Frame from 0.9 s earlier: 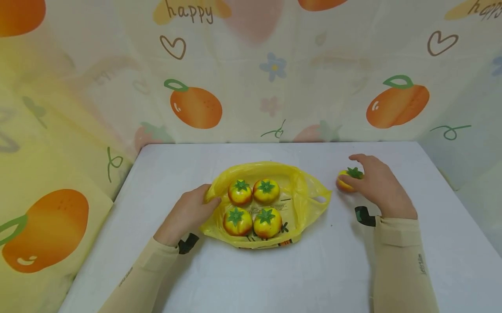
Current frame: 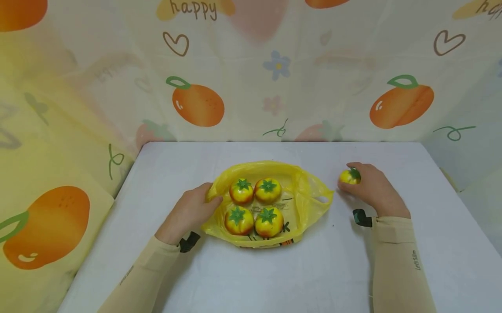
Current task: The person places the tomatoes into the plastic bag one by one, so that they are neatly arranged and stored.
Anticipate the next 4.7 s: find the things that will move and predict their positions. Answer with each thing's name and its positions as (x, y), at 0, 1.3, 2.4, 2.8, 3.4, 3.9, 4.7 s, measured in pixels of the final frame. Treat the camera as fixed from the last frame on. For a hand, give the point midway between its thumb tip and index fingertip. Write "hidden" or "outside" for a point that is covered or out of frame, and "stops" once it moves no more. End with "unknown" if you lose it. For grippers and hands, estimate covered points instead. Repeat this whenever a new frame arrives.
yellow tomato with green leaves: (350, 179) (345, 170) (292, 186) (286, 192) stops
right hand: (338, 175) (329, 168) (278, 186) (272, 193) stops

